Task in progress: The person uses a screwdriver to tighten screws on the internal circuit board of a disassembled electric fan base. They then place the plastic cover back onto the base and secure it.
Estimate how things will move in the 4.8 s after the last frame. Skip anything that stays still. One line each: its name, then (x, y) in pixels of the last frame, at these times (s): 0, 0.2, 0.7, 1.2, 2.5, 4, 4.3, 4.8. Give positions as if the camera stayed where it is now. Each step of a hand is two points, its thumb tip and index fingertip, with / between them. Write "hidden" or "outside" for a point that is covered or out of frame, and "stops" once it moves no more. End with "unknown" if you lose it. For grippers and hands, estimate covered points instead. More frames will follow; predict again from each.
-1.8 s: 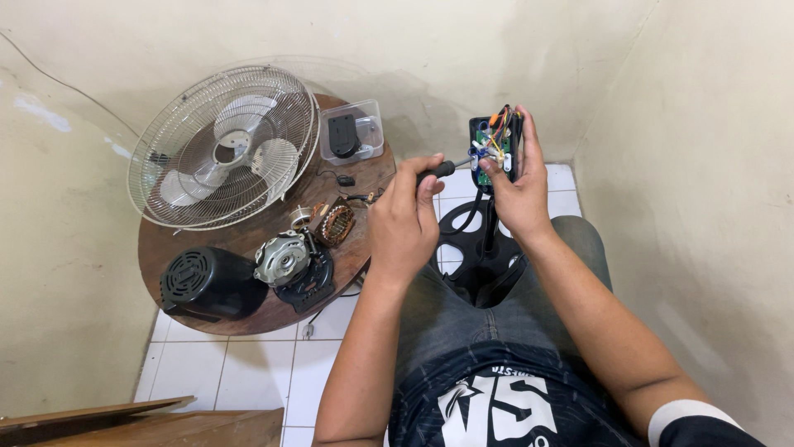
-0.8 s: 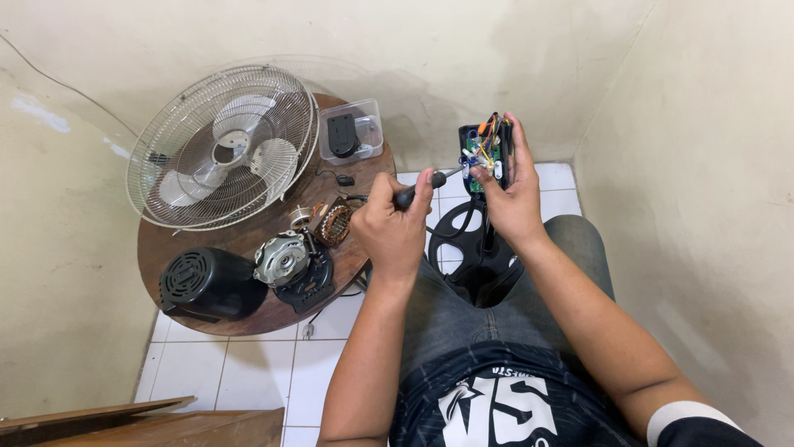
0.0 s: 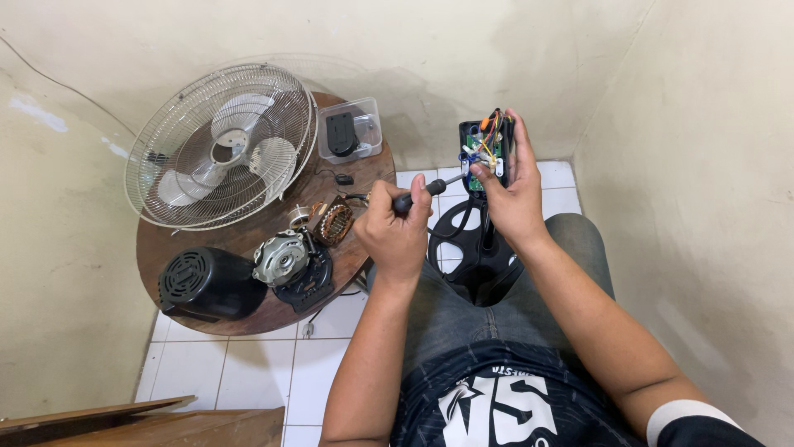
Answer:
black-handled screwdriver: (432, 189) (432, 187) (432, 187) (434, 185) (446, 179) (452, 181) (444, 179) (441, 183)
left hand: (424, 177)/(412, 203) (423, 176)/(411, 202) (423, 178)/(413, 202) (428, 176)/(410, 196) (443, 186)/(443, 174) (457, 188)/(453, 171) (451, 180)/(434, 174) (448, 183)/(432, 176)

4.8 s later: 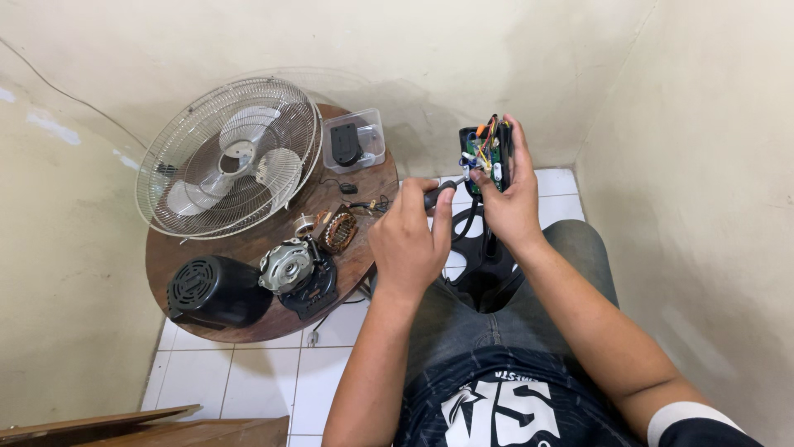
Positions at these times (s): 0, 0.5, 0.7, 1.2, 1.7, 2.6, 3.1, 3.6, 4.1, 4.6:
left hand: (447, 191)/(432, 185) (453, 195)/(437, 185) (440, 199)/(432, 166) (442, 195)/(431, 171) (444, 192)/(428, 188) (432, 188)/(424, 181) (418, 189)/(413, 183) (424, 194)/(416, 185) (427, 199)/(419, 188) (434, 195)/(429, 188)
right hand: (474, 174)/(507, 118) (477, 176)/(511, 119) (477, 173)/(512, 118) (476, 174)/(511, 118) (476, 174)/(512, 117) (476, 171)/(513, 114) (474, 172)/(510, 114) (472, 176)/(507, 118) (466, 175)/(499, 118) (474, 175)/(494, 130)

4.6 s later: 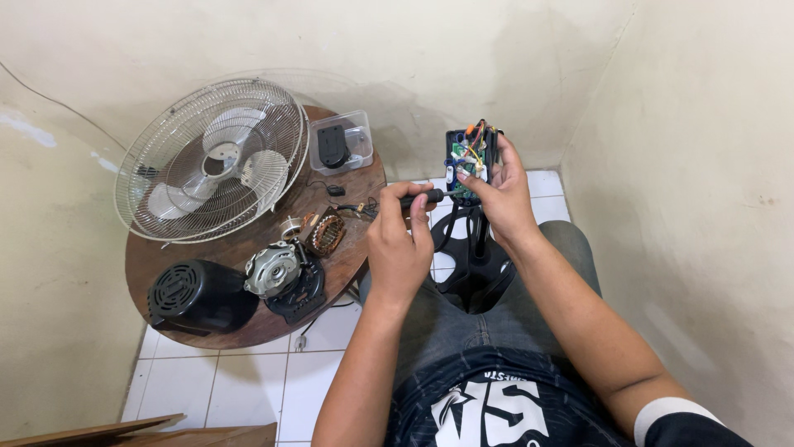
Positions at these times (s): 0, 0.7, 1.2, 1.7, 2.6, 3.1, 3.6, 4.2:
black-handled screwdriver: (429, 196) (426, 195) (417, 195) (418, 192) (437, 187) (435, 186) (441, 183) (445, 188)
left hand: (422, 196)/(416, 189) (418, 194)/(409, 188) (407, 192)/(398, 186) (407, 191)/(398, 185) (428, 193)/(417, 187) (425, 192)/(415, 187) (428, 191)/(416, 175) (441, 191)/(426, 163)
right hand: (461, 176)/(481, 132) (477, 185)/(475, 134) (481, 198)/(477, 124) (465, 197)/(477, 126) (461, 178)/(479, 130) (460, 180)/(484, 130) (466, 174)/(487, 126) (466, 175)/(485, 127)

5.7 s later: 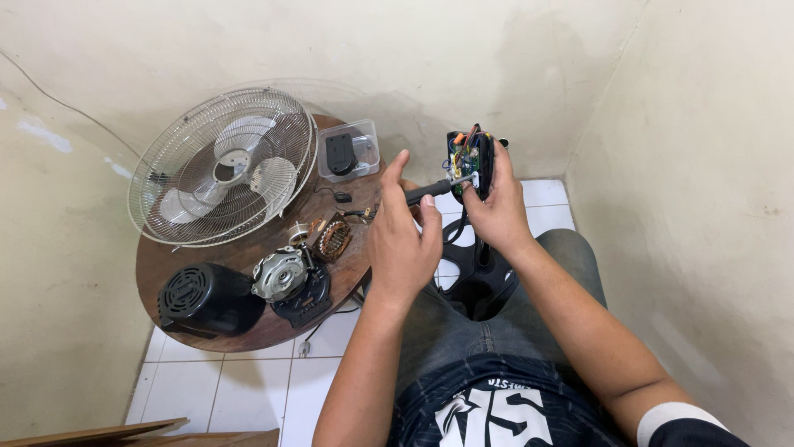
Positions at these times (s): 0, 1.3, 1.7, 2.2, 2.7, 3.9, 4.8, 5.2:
black-handled screwdriver: (438, 187) (440, 192) (441, 192) (441, 194) (443, 197) (440, 201) (440, 206) (442, 207)
left hand: (426, 202)/(403, 161) (429, 190)/(427, 181) (431, 189)/(423, 164) (432, 192)/(425, 165) (436, 196)/(427, 208) (440, 211)/(431, 208) (447, 217)/(429, 220) (447, 223)/(426, 214)
right hand: (466, 182)/(482, 133) (469, 182)/(484, 135) (469, 184)/(486, 135) (465, 184)/(477, 136) (470, 183)/(483, 134) (469, 192)/(479, 144) (466, 197)/(467, 146) (470, 198)/(469, 150)

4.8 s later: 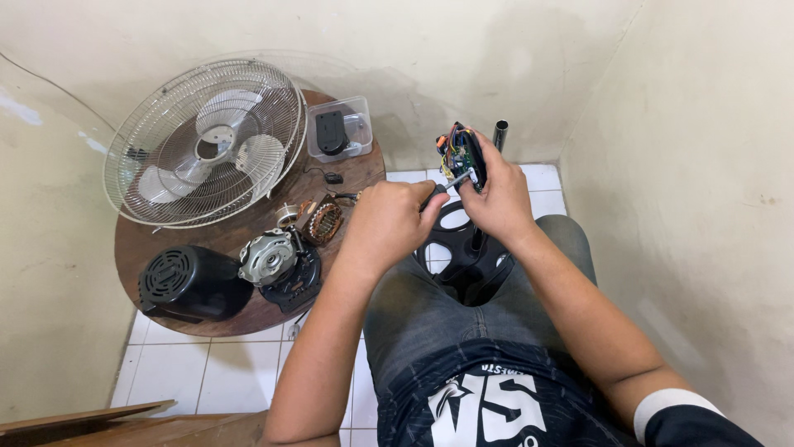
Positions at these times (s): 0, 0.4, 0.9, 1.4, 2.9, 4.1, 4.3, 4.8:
black-handled screwdriver: (439, 189) (442, 190) (428, 185) (414, 204) (430, 203) (430, 183) stops
left hand: (447, 200)/(428, 203) (446, 206)/(424, 196) (430, 195)/(419, 195) (416, 207)/(409, 206) (432, 201)/(427, 204) (428, 180)/(410, 178) (420, 176)/(414, 173) (419, 177)/(419, 162)
right hand: (466, 180)/(468, 126) (469, 182)/(470, 131) (461, 178)/(473, 118) (463, 177)/(473, 124) (456, 176)/(472, 113) (463, 173)/(486, 108) stops

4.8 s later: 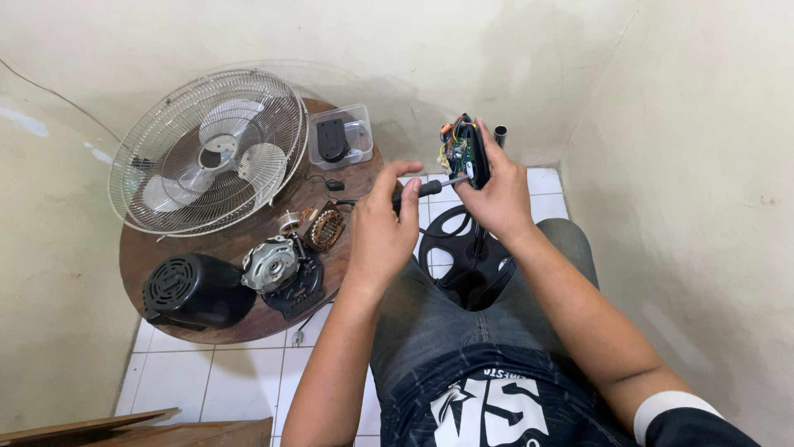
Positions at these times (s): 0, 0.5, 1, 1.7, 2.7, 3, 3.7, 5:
black-handled screwdriver: (431, 187) (440, 180) (445, 178) (448, 187) (443, 186) (448, 189) (457, 192) (450, 208)
left hand: (415, 184)/(415, 169) (434, 180)/(428, 163) (441, 185)/(442, 154) (443, 186)/(435, 199) (453, 191)/(440, 184) (452, 185)/(446, 196) (459, 191)/(454, 190) (457, 208)/(454, 198)
right hand: (460, 175)/(479, 118) (470, 161)/(493, 106) (469, 164)/(495, 109) (474, 161)/(497, 106) (476, 167)/(491, 105) (477, 174)/(489, 112) (477, 171)/(498, 110) (476, 162)/(478, 139)

